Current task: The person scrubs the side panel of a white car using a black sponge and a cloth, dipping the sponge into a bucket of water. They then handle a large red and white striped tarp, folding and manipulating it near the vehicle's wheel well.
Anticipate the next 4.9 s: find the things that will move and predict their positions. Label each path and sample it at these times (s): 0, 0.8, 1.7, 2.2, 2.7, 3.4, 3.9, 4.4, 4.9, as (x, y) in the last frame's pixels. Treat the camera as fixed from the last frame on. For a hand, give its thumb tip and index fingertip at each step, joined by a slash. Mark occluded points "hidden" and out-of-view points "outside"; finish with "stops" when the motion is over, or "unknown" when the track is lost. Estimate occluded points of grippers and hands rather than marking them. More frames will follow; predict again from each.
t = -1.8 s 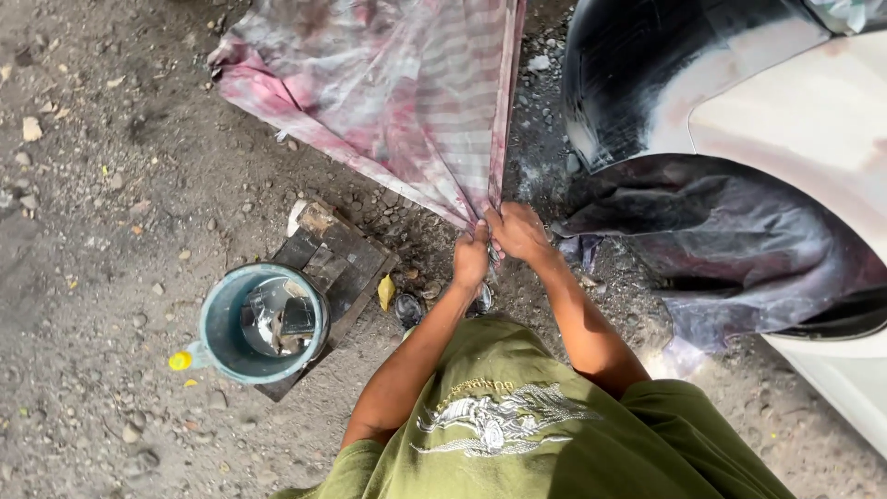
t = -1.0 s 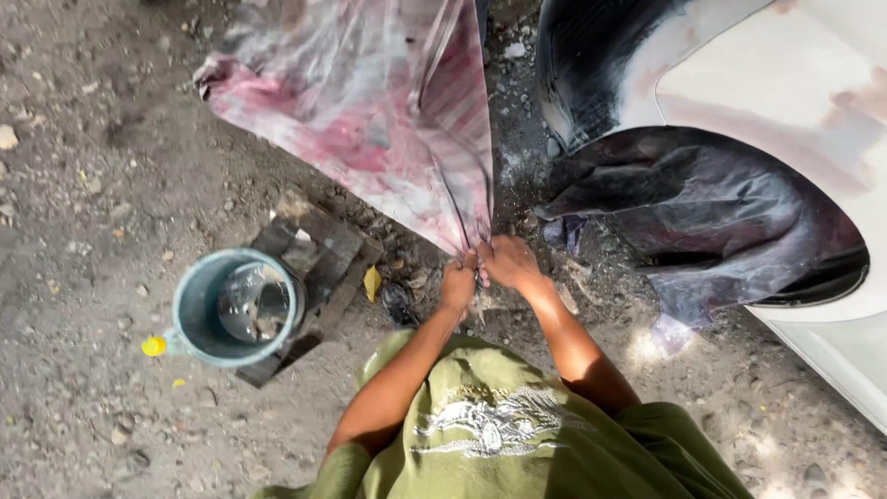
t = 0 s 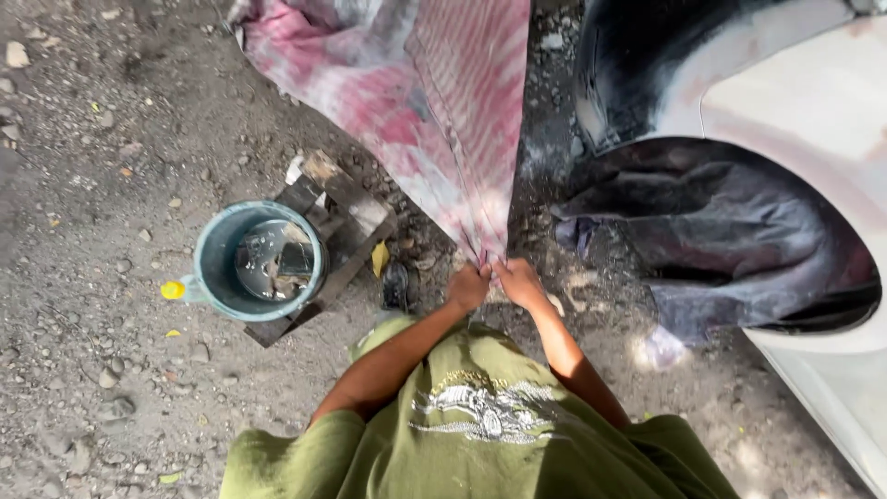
red and white striped tarp: (423, 97) (412, 86) (409, 73) (415, 78) (423, 103) (445, 92) (465, 87) (479, 64) (453, 64)
left hand: (489, 266)/(475, 273) (496, 266)/(486, 276) (495, 252)/(489, 265) (497, 263)/(488, 273) (493, 278)/(491, 291) (475, 158)/(446, 160) (516, 148)/(497, 153) (533, 201)/(533, 193) (517, 195)/(523, 189)
right hand: (492, 262)/(492, 274) (483, 243)/(490, 255) (481, 224)/(518, 168) (491, 169)/(486, 136) (565, 219)/(560, 203) (533, 250)/(532, 242) (516, 269)/(513, 261) (587, 171)/(614, 149) (547, 124)/(552, 142)

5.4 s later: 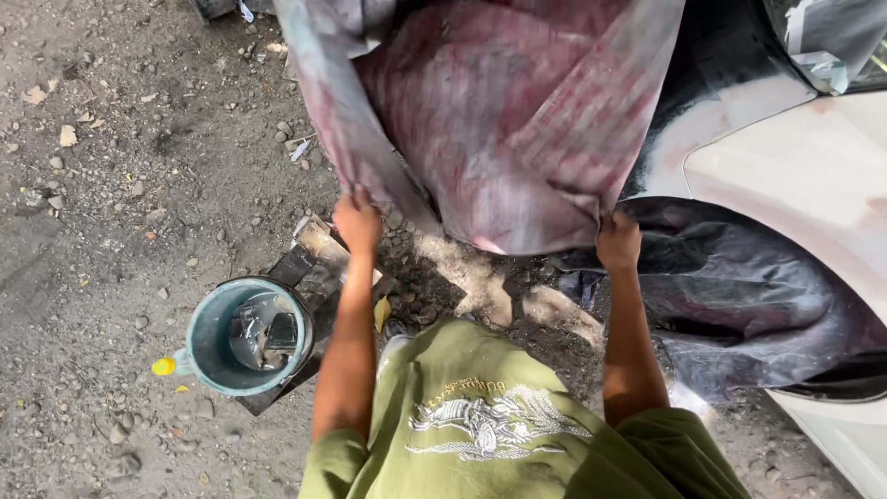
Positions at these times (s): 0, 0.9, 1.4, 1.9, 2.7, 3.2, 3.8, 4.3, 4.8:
red and white striped tarp: (485, 118) (424, 141) (446, 146) (461, 165) (434, 143) (458, 135) (431, 132) (442, 138) (434, 135)
left hand: (360, 186)/(368, 197) (231, 58)/(243, 58) (184, 139)/(196, 135) (213, 31)/(226, 37) (219, 91)/(234, 103) (234, 133)/(238, 135) (245, 161)/(257, 160) (281, 165)/(291, 168) (291, 173)/(301, 175)
right hand: (604, 211)/(604, 227) (595, 366)/(591, 376) (589, 376)/(589, 375) (578, 394)/(585, 384) (540, 318)/(539, 329) (536, 328)/(535, 336) (528, 313)/(527, 324) (523, 313)/(524, 323) (522, 315)/(522, 318)

